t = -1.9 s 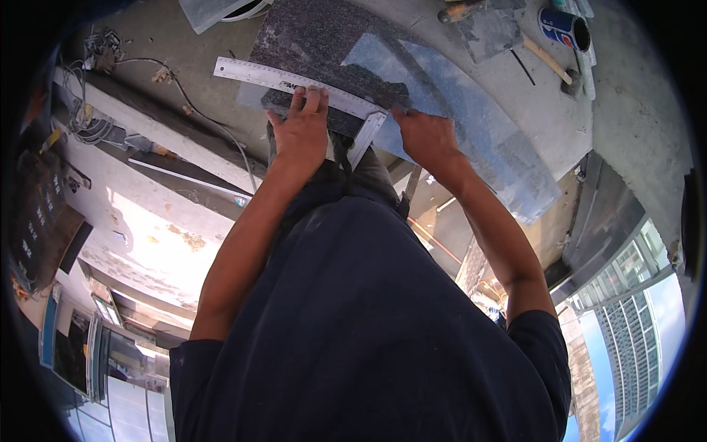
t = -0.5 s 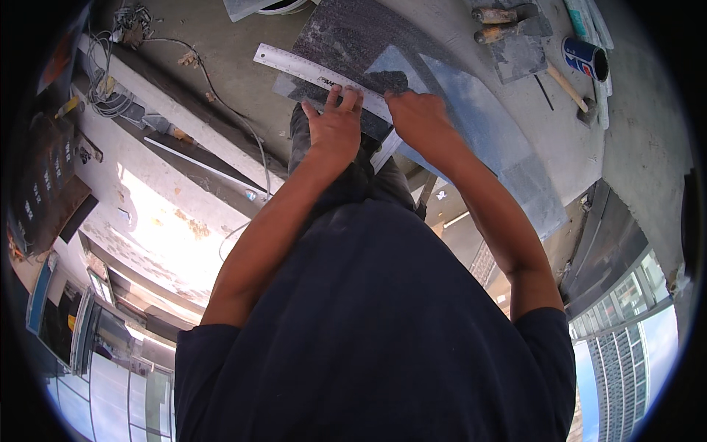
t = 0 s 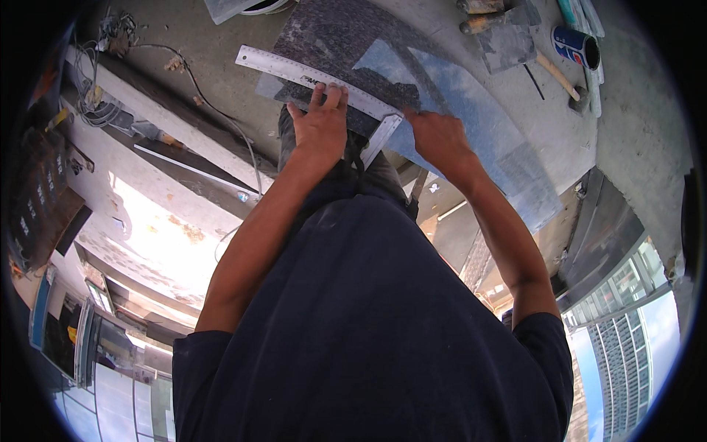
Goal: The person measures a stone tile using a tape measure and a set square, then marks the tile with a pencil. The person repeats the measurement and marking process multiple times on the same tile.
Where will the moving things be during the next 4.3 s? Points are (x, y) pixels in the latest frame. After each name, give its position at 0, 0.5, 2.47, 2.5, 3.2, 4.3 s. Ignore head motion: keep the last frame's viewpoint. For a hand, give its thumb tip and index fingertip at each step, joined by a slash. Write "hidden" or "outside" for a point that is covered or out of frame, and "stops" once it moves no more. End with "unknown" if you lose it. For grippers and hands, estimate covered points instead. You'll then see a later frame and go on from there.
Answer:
metal L-shaped set square: (326, 83) (292, 68) (309, 79) (315, 82) (337, 88) hidden
long thin grey marking strip: hidden hidden hidden hidden (389, 106) outside
left hand: (332, 121)/(341, 89) (342, 122)/(340, 97) (336, 127)/(340, 94) (335, 129)/(341, 95) (322, 125)/(336, 87) outside
right hand: (425, 129)/(408, 110) (313, 71)/(310, 58) (335, 87)/(336, 83) (350, 96)/(350, 91) (374, 127)/(403, 115) outside

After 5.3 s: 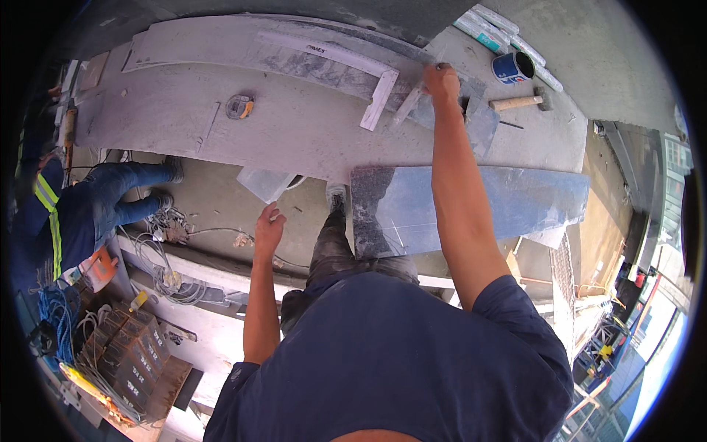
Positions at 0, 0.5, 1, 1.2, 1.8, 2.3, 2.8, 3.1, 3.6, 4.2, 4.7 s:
orange and grey tape measure: (240, 106) (238, 105) (244, 103) (248, 103) (248, 103) (254, 100) (305, 211) (304, 237) (305, 244) (339, 319) (327, 303)
left hand: (280, 216)/(273, 203) (242, 111)/(223, 94) (252, 109)/(229, 90) (283, 144)/(268, 120) (281, 180)/(258, 163) (257, 108)/(252, 87) (309, 197)/(314, 188) (303, 212)/(309, 213) (303, 218)/(300, 210) (178, 53)/(180, 47) (292, 148)/(306, 147)
right hand: (426, 65)/(437, 67) (441, 198)/(436, 193) (422, 216)/(422, 209) (449, 161)/(450, 157) (389, 232)/(384, 226) (389, 234)/(391, 227) (291, 232)/(321, 199) (290, 242)/(318, 209) (289, 244)/(320, 224) (344, 284)/(350, 277) (338, 277)/(336, 275)

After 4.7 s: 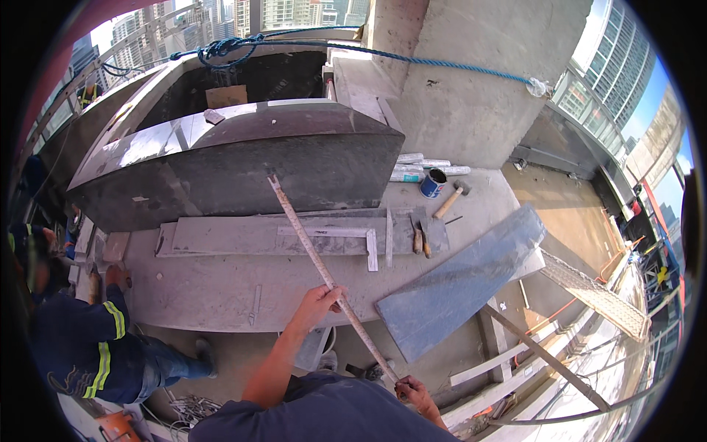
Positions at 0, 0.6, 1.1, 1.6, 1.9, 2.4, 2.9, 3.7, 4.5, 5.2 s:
orange and grey tape measure: (404, 390) (392, 384) (403, 402) (411, 409) (405, 423) (450, 338) (455, 319) (370, 366) (370, 366) (395, 371)
left hand: (338, 291)/(345, 290) (355, 315)/(362, 321) (326, 256)/(335, 267) (378, 263)/(385, 273) (440, 305)/(442, 298) (327, 349)/(326, 346) (302, 351)/(303, 348) (304, 348)/(304, 345) (305, 352)/(306, 348) (324, 347)/(325, 343)
right hand: (400, 385)/(398, 385) (388, 376)/(384, 378) (394, 399)/(389, 399) (399, 403)/(394, 401) (408, 413)/(404, 411) (459, 331)/(453, 329) (465, 314)/(460, 313) (378, 361)/(367, 358) (378, 361)/(367, 358) (412, 366)/(405, 362)

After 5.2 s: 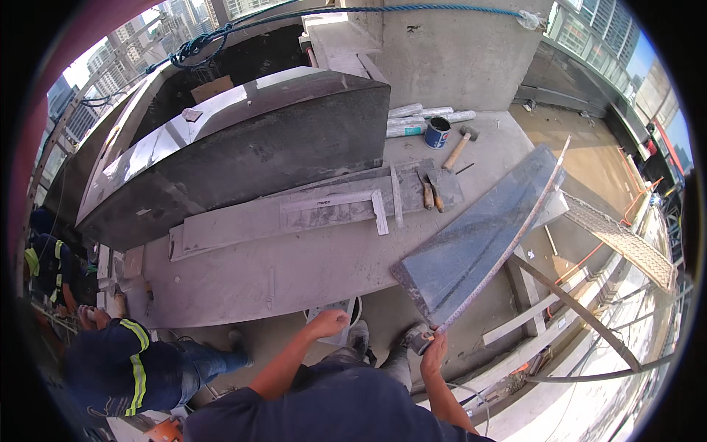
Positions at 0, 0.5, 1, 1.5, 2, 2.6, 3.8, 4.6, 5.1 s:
orange and grey tape measure: (421, 339) (436, 414) (451, 419) (475, 428) (479, 399) (477, 304) (418, 164) (429, 160) (434, 157)
left hand: (347, 321)/(348, 317) (490, 289)/(488, 271) (477, 213)/(483, 211) (422, 167)/(422, 169) (386, 95)/(390, 98) (345, 175)/(350, 170) (301, 262)/(294, 256) stops
right hand: (439, 332)/(432, 328) (443, 408)/(434, 405) (432, 429)/(423, 430) (484, 422)/(476, 426) (492, 370)/(481, 374) (478, 276)/(462, 286) (417, 140)/(408, 152) (428, 137)/(418, 148) (432, 134)/(423, 146)

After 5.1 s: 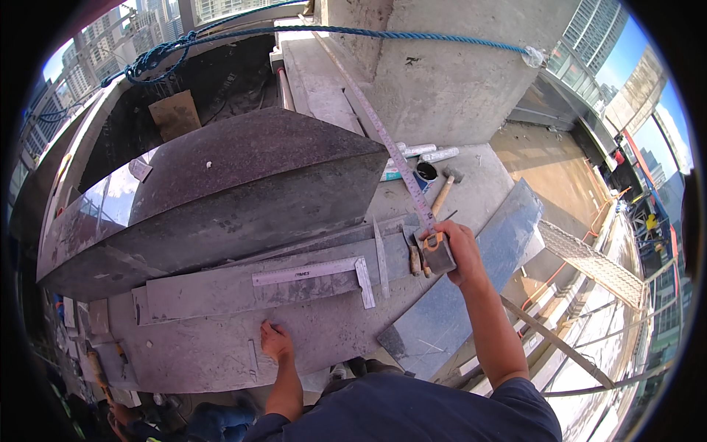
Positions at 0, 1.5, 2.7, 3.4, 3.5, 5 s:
orange and grey tape measure: (439, 253) (469, 304) (462, 303) (479, 379) (481, 383) (464, 393)
left hand: (277, 327)/(268, 323) (275, 325)/(268, 321) (274, 325)/(267, 321) (267, 319)/(262, 315) (264, 318)/(260, 314) (413, 199)/(418, 192)
right hand: (438, 224)/(426, 236) (471, 274)/(456, 288) (463, 273)/(449, 286) (485, 348)/(464, 353) (486, 356)/(465, 359) (468, 373)/(449, 374)

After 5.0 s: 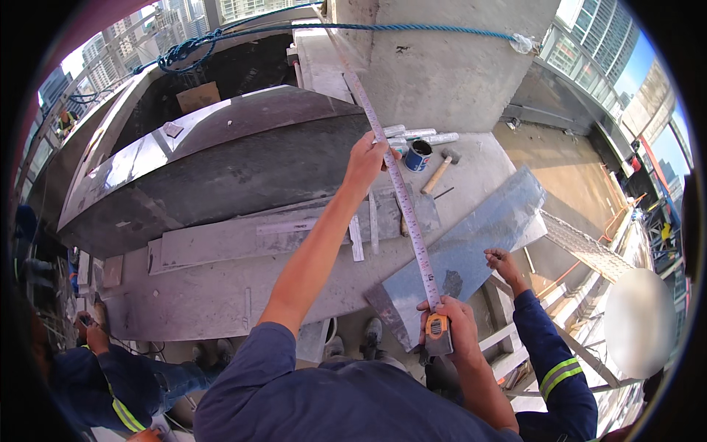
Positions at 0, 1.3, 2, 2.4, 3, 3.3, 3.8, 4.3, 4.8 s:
orange and grey tape measure: (439, 334) (458, 308) (471, 294) (484, 278) (516, 291) (523, 309) (496, 381) (502, 391) (535, 365)
left hand: (391, 144)/(397, 141) (289, 300)/(288, 297) (286, 300)/(286, 297) (336, 246)/(339, 237) (410, 100)/(415, 98) (399, 84)/(404, 82) unknown
right hand: (442, 309)/(423, 310) (459, 281)/(441, 288) (471, 267)/(453, 269) (487, 256)/(469, 250) (519, 273)/(502, 267) (513, 301)/(503, 297) (496, 368)/(489, 364) (483, 403)/(476, 404) (514, 363)/(509, 366)

